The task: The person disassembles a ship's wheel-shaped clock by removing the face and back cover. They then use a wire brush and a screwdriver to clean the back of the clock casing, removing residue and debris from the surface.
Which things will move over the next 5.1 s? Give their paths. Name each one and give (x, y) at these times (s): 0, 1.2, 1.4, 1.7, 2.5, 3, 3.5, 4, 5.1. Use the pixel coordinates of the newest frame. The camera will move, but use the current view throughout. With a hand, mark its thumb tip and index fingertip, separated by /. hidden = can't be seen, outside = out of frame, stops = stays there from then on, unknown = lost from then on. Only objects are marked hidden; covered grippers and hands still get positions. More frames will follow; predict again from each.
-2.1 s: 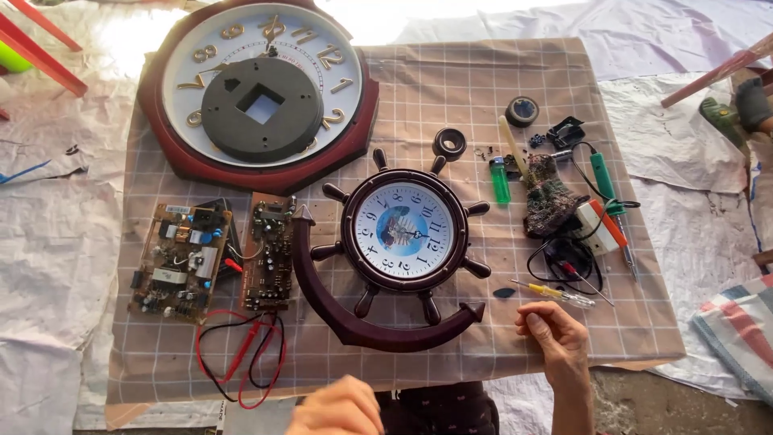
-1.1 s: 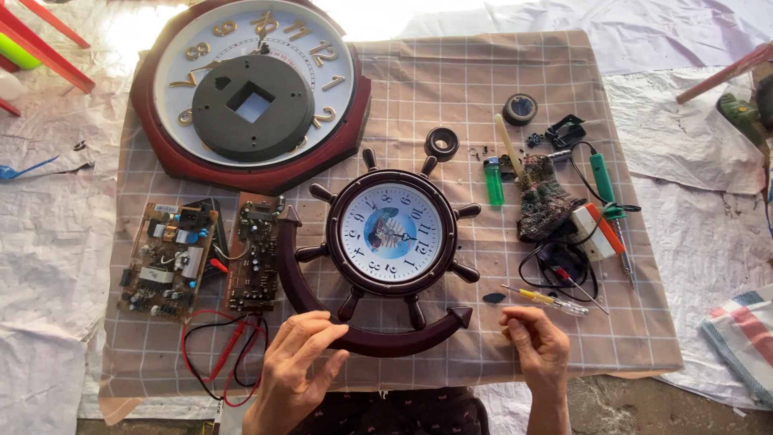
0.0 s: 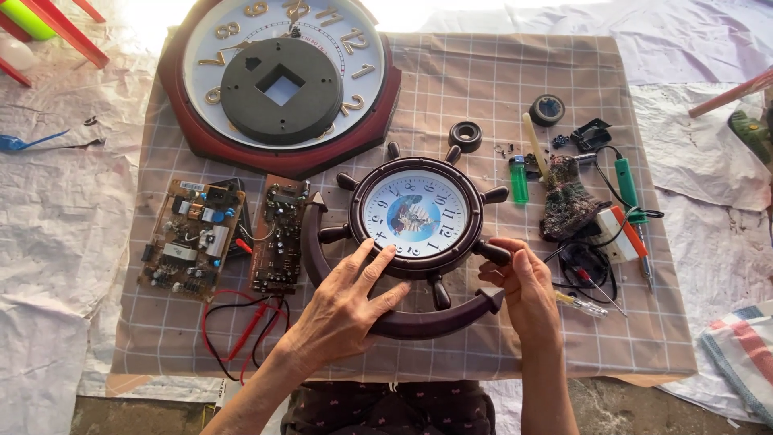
ship's wheel clock with anchor: (415, 219) (436, 203) (437, 204) (441, 201) (420, 135) (412, 199) (402, 228) (402, 233) (400, 242)
left hand: (369, 299)/(405, 284) (397, 317)/(434, 293) (423, 391)/(450, 288) (443, 264)/(428, 198) (391, 192)/(407, 130) (355, 229)/(389, 197) (346, 254)/(383, 224) (343, 258)/(385, 232) (340, 277)/(342, 253)
right hand: (519, 252)/(492, 243) (510, 251)/(508, 208) (510, 253)/(506, 212) (512, 253)/(513, 215) (464, 222)/(476, 110) (346, 292)/(336, 245) (510, 274)/(528, 243) (495, 278)/(507, 253) (583, 290)/(592, 272)

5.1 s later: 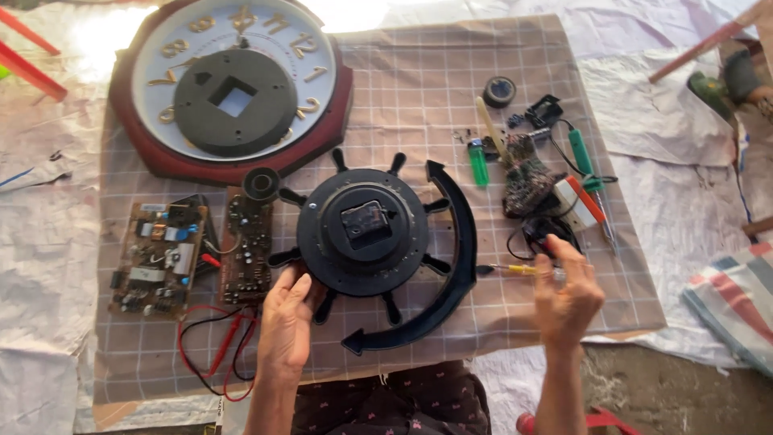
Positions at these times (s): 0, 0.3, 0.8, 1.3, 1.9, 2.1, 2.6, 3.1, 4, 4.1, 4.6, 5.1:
yellow and clear screwdriver: (527, 271) (535, 268) (554, 265) (492, 239) (237, 190) (229, 190) (229, 194) (219, 207) (225, 216) (230, 214) (237, 212) hidden
left hand: (310, 274)/(311, 251) (322, 283)/(288, 266) (334, 282)/(299, 268) (328, 298)/(310, 274) (309, 311)/(310, 289) (308, 311)/(308, 291) (306, 312)/(306, 294) (255, 272)/(255, 253) (296, 195)/(295, 176) (293, 198)/(292, 179) (295, 204)/(297, 187) (290, 203)/(295, 191)
right hand: (546, 256)/(552, 238) (548, 284)/(554, 258) (571, 279)/(580, 270) (555, 237)/(557, 228) (316, 188)/(322, 165) (310, 186)/(315, 165) (307, 188)/(311, 167) (285, 193)/(285, 182) (273, 188)/(261, 185) (276, 195)/(265, 186) (281, 193)/(273, 186) (279, 196)/(268, 192)

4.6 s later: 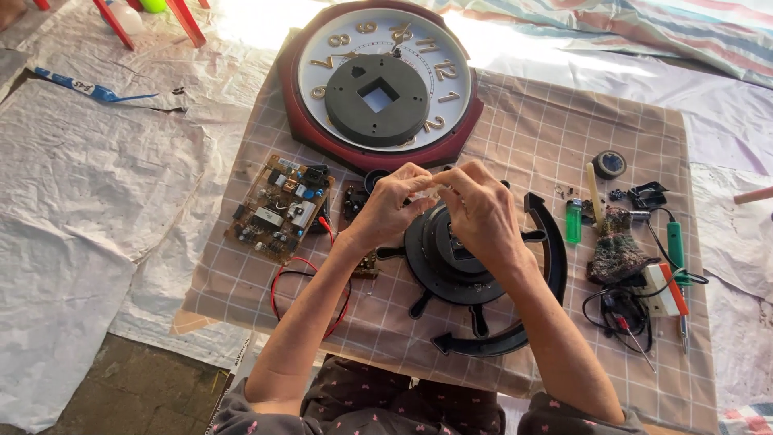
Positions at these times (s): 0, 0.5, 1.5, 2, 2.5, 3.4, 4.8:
left hand: (434, 201)/(446, 188) (444, 199)/(452, 191) (445, 208)/(436, 202) stops
right hand: (438, 189)/(435, 181) (438, 190)/(432, 185) (422, 192)/(433, 181) (427, 189)/(453, 178) (425, 184)/(444, 180) (442, 179)/(443, 175) (425, 196)/(450, 177)

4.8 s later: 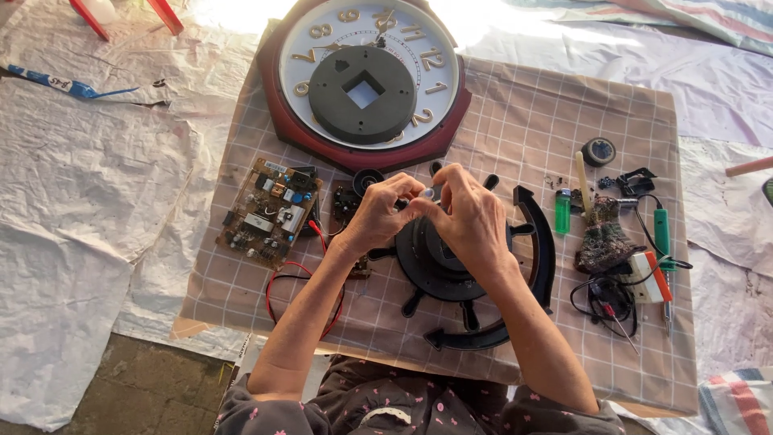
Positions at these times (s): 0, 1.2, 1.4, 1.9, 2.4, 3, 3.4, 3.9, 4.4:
yellow and clear screwdriver: (424, 195) (448, 206) (497, 226) (567, 282) (552, 291) (550, 291) (549, 290) (549, 292) (575, 293)
left hand: (431, 205)/(426, 201) (405, 217)/(410, 213) (403, 209)/(406, 213) (402, 206)/(406, 212) (398, 207)/(408, 210) (400, 207)/(405, 210) (402, 213)/(405, 214) (409, 198)/(413, 200) (549, 190)/(555, 194)
right hand: (411, 204)/(436, 184) (469, 203)/(454, 194) (528, 226)/(523, 216) (602, 297)/(613, 290) (586, 306)/(594, 297) (585, 305)/(591, 297) (583, 305)/(591, 297) (584, 306)/(589, 298) (612, 320)/(617, 313)

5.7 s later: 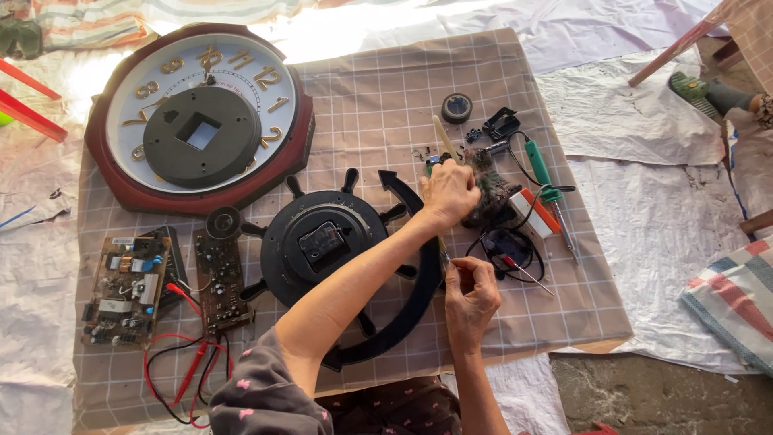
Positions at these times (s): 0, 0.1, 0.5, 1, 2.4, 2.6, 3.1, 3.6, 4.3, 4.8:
dark knitted rag: (489, 193) (481, 184) (484, 236) (423, 360) (365, 216) (378, 257) hidden hidden (377, 252) (322, 201)
left hand: (477, 190)/(470, 192) (482, 175)/(481, 175) (478, 252)/(466, 253) (402, 364)/(390, 352) (324, 290)/(284, 252) (324, 291)/(285, 253) (327, 289)/(289, 251) stops
right hand: (452, 261)/(454, 262) (455, 262)/(455, 261) (495, 306)/(536, 280) (426, 354)/(438, 346) (374, 216)/(357, 212) (389, 267)/(370, 263) (383, 274)/(365, 268) (378, 286)/(358, 279) (386, 260)/(368, 245) (326, 203)/(312, 198)

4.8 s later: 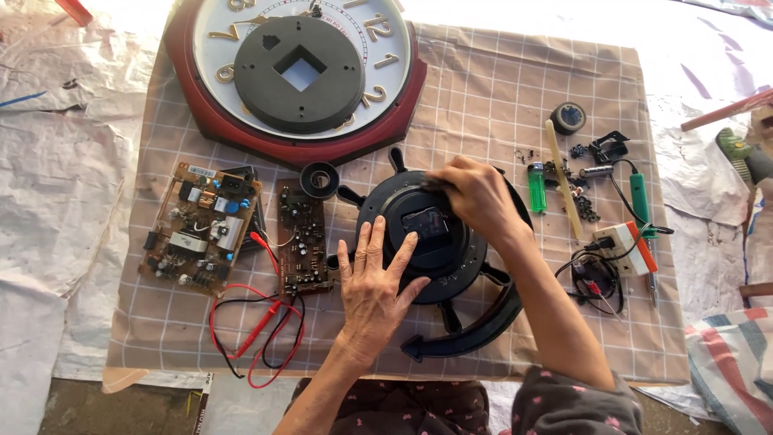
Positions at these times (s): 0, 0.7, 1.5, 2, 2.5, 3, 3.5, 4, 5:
dark knitted rag: (437, 184) (478, 222) (514, 414) outside (466, 430) (467, 434) (466, 433) (520, 429) (516, 269)
left hand: (429, 277)/(414, 233) (430, 278)/(417, 235) (500, 403)/(511, 392) (490, 428)/(498, 423) (480, 420)/(484, 411) (481, 420)/(485, 412) (480, 422)/(488, 414) (526, 419)/(505, 414) (460, 265)/(478, 262)
right hand: (444, 187)/(430, 178) (491, 230)/(475, 216) outside/(544, 433) outside outside outside outside outside/(525, 421) (508, 270)/(511, 250)

